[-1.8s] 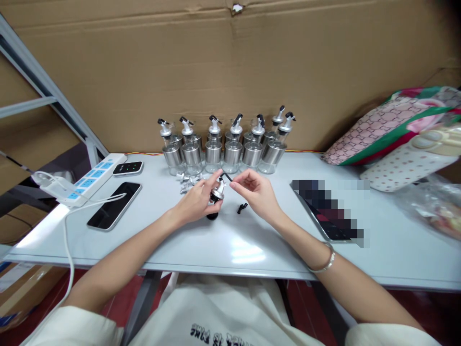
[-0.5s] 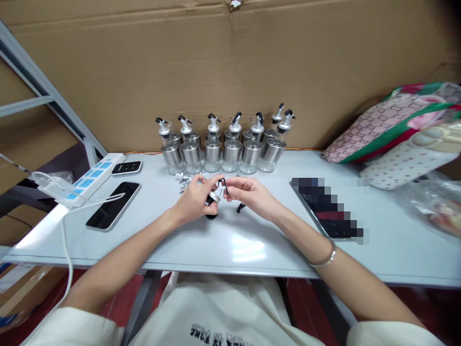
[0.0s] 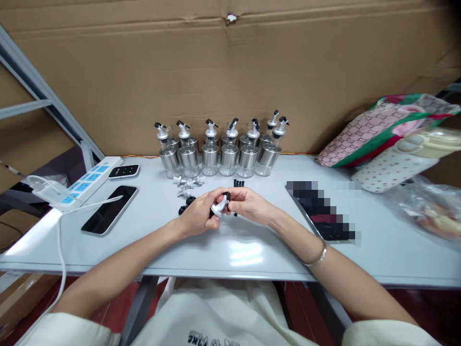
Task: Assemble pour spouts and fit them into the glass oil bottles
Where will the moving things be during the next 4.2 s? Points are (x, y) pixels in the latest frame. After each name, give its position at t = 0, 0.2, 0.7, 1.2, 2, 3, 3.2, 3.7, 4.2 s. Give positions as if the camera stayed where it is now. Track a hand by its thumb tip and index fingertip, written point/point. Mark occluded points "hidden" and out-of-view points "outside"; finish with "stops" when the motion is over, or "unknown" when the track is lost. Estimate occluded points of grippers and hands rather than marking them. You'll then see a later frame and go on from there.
silver pour spout with black stopper: (218, 207) (218, 204) (219, 200) (281, 122) (283, 41) (246, 163) (241, 171) (239, 198) (237, 198)
glass oil bottle with steel sleeve: hidden hidden hidden hidden (258, 97) (233, 226) (234, 227) (235, 231) (236, 235)
left hand: (216, 216)/(228, 191) (217, 213)/(225, 189) (215, 209)/(225, 179) (227, 231)/(250, 225) (242, 257)/(251, 231) (246, 256)/(244, 235) (247, 258)/(244, 235) unknown
right hand: (229, 208)/(219, 203) (226, 205)/(217, 200) (228, 188)/(221, 198) (270, 105)/(280, 121) (267, 68)/(274, 60) (235, 145)/(222, 147) (229, 156)/(216, 146) (241, 185)/(237, 191) (228, 183)/(229, 185)

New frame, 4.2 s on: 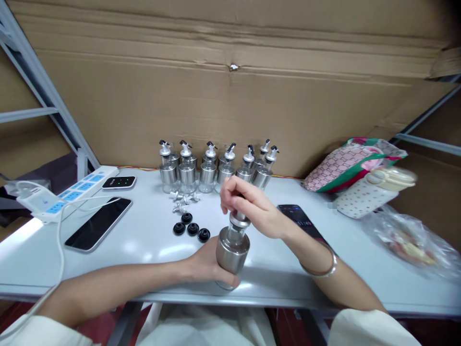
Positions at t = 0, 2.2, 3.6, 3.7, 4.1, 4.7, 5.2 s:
silver pour spout with black stopper: (239, 219) (246, 146) stops
left hand: (242, 285)/(240, 262) (240, 252)/(239, 250) (222, 221)/(222, 234) (223, 221)/(221, 234) (226, 224)/(219, 233) (229, 231)/(216, 241) (228, 223)/(221, 240)

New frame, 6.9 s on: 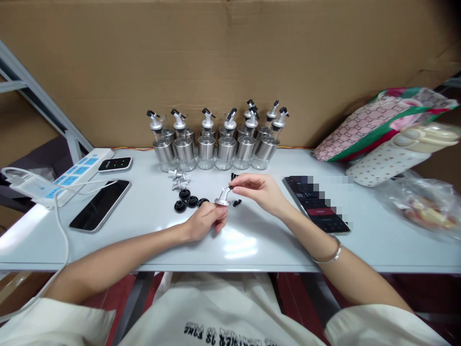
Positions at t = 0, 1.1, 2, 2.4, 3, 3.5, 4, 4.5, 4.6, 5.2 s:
silver pour spout: (223, 198) (224, 199) (230, 191) (231, 190) (231, 189) (231, 182) (230, 185) (230, 189) (230, 189) (226, 189)
black round stopper: (203, 202) (203, 202) (203, 202) (203, 202) (206, 204) (220, 194) stops
left hand: (228, 206)/(215, 225) (229, 207)/(217, 227) (210, 196)/(207, 198) (208, 203)/(202, 198) (210, 206)/(204, 205) (214, 202)/(215, 204) (216, 206)/(220, 208) (211, 206)/(220, 212) (210, 206)/(220, 212) (210, 203)/(221, 208)
right hand: (233, 190)/(230, 186) (234, 190)/(228, 178) (242, 182)/(233, 174) (241, 180)/(233, 173) (240, 181)/(235, 173) (242, 177)/(240, 169) (241, 180)/(237, 171) (240, 180)/(236, 173) (240, 180)/(236, 173) (240, 185)/(236, 173)

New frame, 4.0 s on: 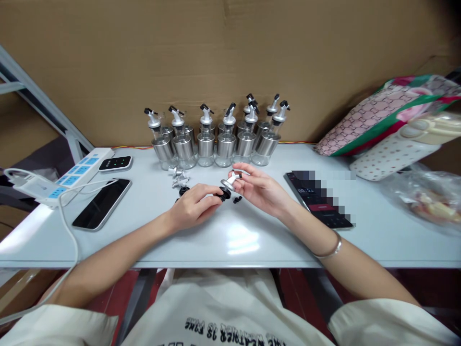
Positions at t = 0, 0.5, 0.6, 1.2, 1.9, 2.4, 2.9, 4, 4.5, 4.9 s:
silver pour spout: (229, 182) (229, 185) (229, 185) (226, 186) (224, 200) (223, 201) (222, 201) hidden (220, 218) (222, 217)
black round stopper: (224, 193) (223, 195) (223, 195) (221, 192) (218, 215) (219, 216) (219, 214) (219, 200) (218, 208) (219, 206)
left hand: (215, 203)/(220, 205) (210, 203)/(219, 209) (210, 203)/(219, 209) (209, 200)/(221, 205) (218, 219)/(233, 206) (218, 218)/(231, 210) (217, 215)/(228, 208) (216, 205)/(222, 194) (214, 213)/(221, 205) (216, 211)/(211, 208)
right hand: (240, 176)/(236, 167) (240, 177)/(235, 169) (240, 177)/(235, 169) (239, 181)/(235, 170) (232, 193)/(225, 183) (231, 194)/(223, 186) (230, 193)/(224, 186) (222, 209)/(220, 198) (225, 214)/(224, 207) (225, 211)/(222, 204)

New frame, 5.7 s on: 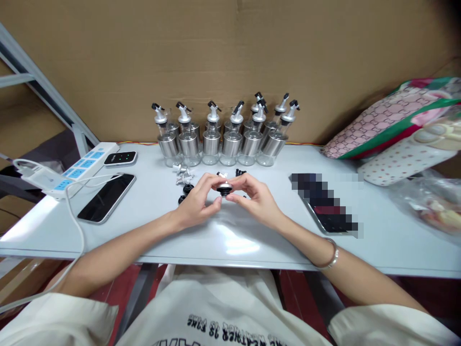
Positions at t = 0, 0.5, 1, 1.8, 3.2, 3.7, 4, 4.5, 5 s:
silver pour spout: (225, 185) (222, 186) (228, 197) (225, 203) (221, 199) (219, 203) (220, 208) (220, 207) (222, 204)
black round stopper: (225, 191) (222, 196) (226, 209) (217, 208) (216, 207) (213, 211) stops
black spout lever cap: hidden hidden (244, 181) (249, 183) (225, 189) (226, 194) (226, 198) (225, 198) (225, 195)
left hand: (221, 197)/(228, 184) (226, 205)/(230, 187) (229, 212)/(232, 205) (223, 210)/(231, 197) (222, 209)/(228, 177) (218, 212)/(227, 191) (217, 216)/(226, 199) (218, 214)/(228, 185) (221, 214)/(227, 176)
right hand: (226, 196)/(231, 191) (226, 196)/(229, 196) (250, 181)/(245, 181) (259, 183)/(257, 185) (225, 198)/(233, 195) (229, 196)/(227, 193) (228, 203)/(228, 200) (226, 202)/(223, 201) (227, 205)/(229, 210)

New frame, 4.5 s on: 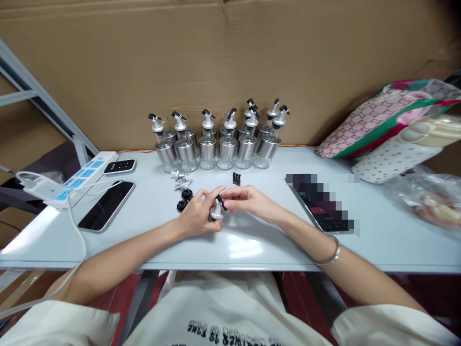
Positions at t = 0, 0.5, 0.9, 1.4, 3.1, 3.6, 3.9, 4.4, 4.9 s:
silver pour spout: (217, 210) (218, 208) (220, 204) (222, 209) hidden outside (238, 144) (233, 156) (227, 170)
black round stopper: (211, 217) (213, 216) (214, 215) (216, 214) hidden outside (230, 149) (228, 163) (226, 181)
black spout lever cap: (221, 202) (221, 199) (224, 193) (226, 198) hidden hidden hidden hidden hidden
glass oil bottle with steel sleeve: hidden hidden hidden hidden hidden (240, 68) (222, 190) (220, 199) (223, 203)
left hand: (215, 218)/(223, 189) (218, 218)/(223, 180) (218, 215)/(224, 186) (219, 217)/(226, 193) (225, 216)/(233, 207) (229, 221)/(221, 184) (228, 221)/(224, 186) (227, 220)/(225, 202) (228, 224)/(230, 201)
right hand: (222, 206)/(219, 205) (222, 208)/(225, 213) (224, 202)/(226, 209) (226, 198)/(222, 209) (211, 94)/(219, 100) (263, 20)/outside (228, 162)/(219, 156) (215, 150)/(212, 153) (216, 164)/(210, 167)

